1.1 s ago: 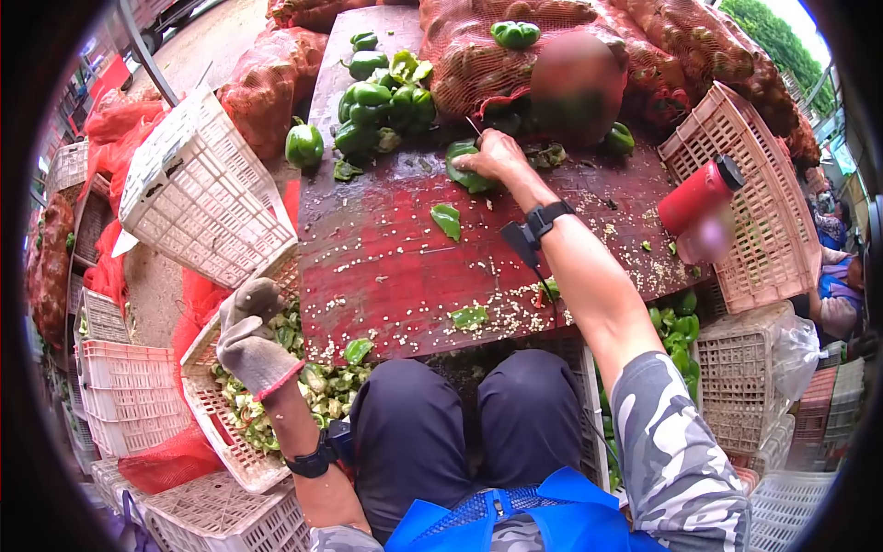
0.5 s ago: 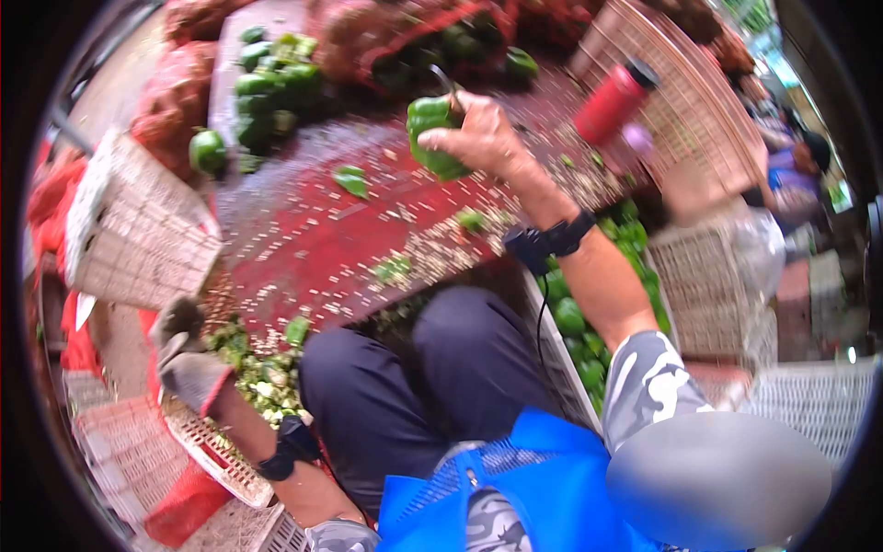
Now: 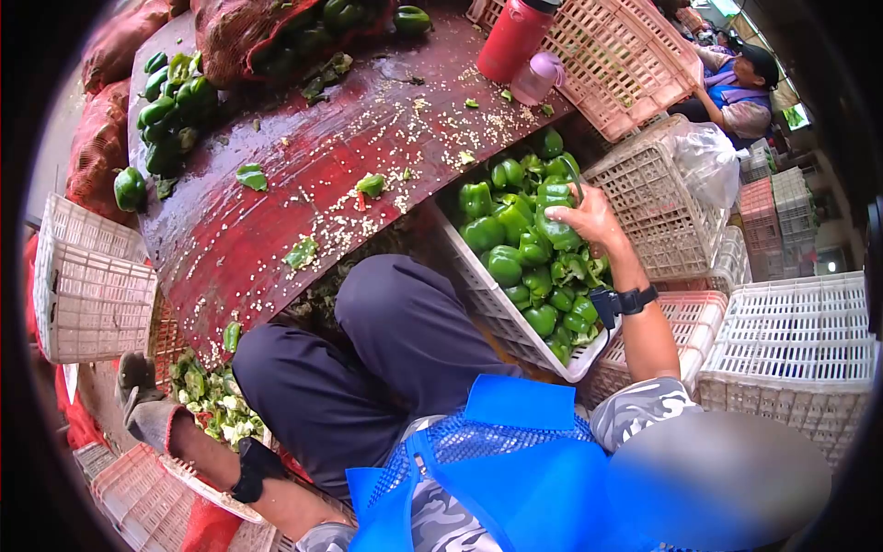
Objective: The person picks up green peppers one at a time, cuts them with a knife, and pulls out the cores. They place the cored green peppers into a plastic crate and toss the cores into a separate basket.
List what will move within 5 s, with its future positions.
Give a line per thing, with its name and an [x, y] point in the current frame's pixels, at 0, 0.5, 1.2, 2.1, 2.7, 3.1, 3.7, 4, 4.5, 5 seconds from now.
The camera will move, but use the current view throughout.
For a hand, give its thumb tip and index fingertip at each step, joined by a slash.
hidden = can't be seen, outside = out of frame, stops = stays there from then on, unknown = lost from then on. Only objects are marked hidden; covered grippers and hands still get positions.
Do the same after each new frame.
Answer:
cored green pepper: [557, 214] [540, 196] hidden hidden hidden hidden hidden hidden hidden hidden
small curved knife: [574, 179] [459, 122] [305, 75] [310, 96] [314, 114] [284, 99] [286, 83] [304, 62] [290, 128] [284, 142]
large green pepper: [157, 113] [157, 113] [157, 113] [157, 113] [157, 113] [178, 129] [259, 119] [258, 103] [251, 149] [259, 145]
green pepper with thin stem: [130, 189] [130, 189] [130, 189] [130, 189] [150, 170] [172, 179] [258, 165] [255, 163] [211, 216] [211, 216]
green pepper: hidden hidden hidden hidden hidden [188, 157] [215, 143] [205, 140] [215, 139] [215, 139]
lobed green pepper: [196, 99] [196, 99] [196, 99] [196, 99] [196, 99] [209, 96] [216, 112] stops
left hand: [123, 380]/[116, 353] [133, 352]/[131, 324] [257, 135]/[248, 107] [120, 321]/[118, 298] [142, 136]/[145, 113] [159, 152]/[159, 117] [220, 162]/[207, 136] [213, 142]/[207, 121] [280, 181]/[249, 157] [267, 156]/[249, 129]
right hand: [549, 209]/[551, 194] [530, 175]/[540, 157] [308, 99]/[307, 70] [182, 264]/[176, 243] [304, 141]/[305, 139] [266, 133]/[277, 111] [259, 137]/[272, 110] [262, 142]/[274, 80] [268, 177]/[279, 125] [282, 159]/[303, 181]

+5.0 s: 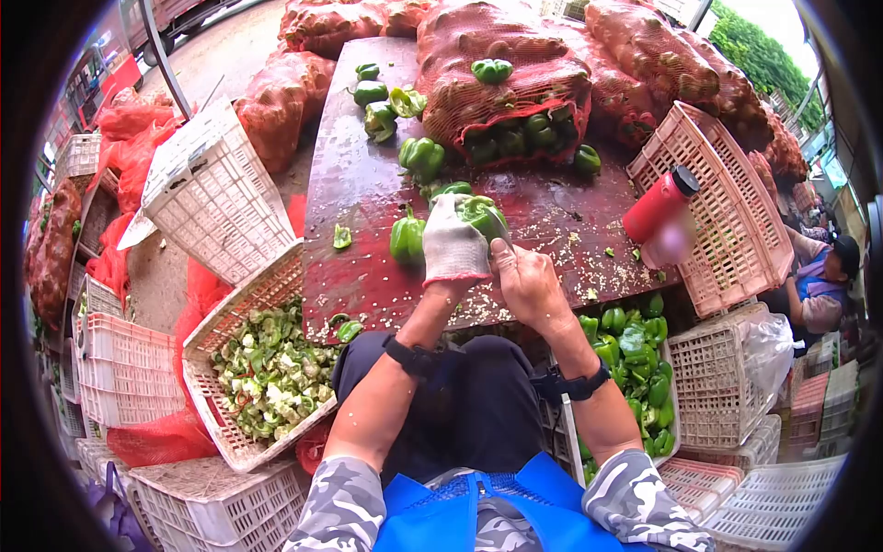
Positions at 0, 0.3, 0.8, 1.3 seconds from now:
small curved knife: [501, 230] [504, 224] [509, 214] [507, 216]
large green pepper: [479, 219] [473, 227] [483, 232] [484, 236]
left hand: [475, 228]/[473, 202] [450, 216]/[451, 199] [478, 229]/[480, 205] [472, 224]/[480, 216]
right hand: [499, 242]/[497, 262] [492, 280]/[494, 286] [486, 242]/[500, 202] [486, 246]/[483, 217]

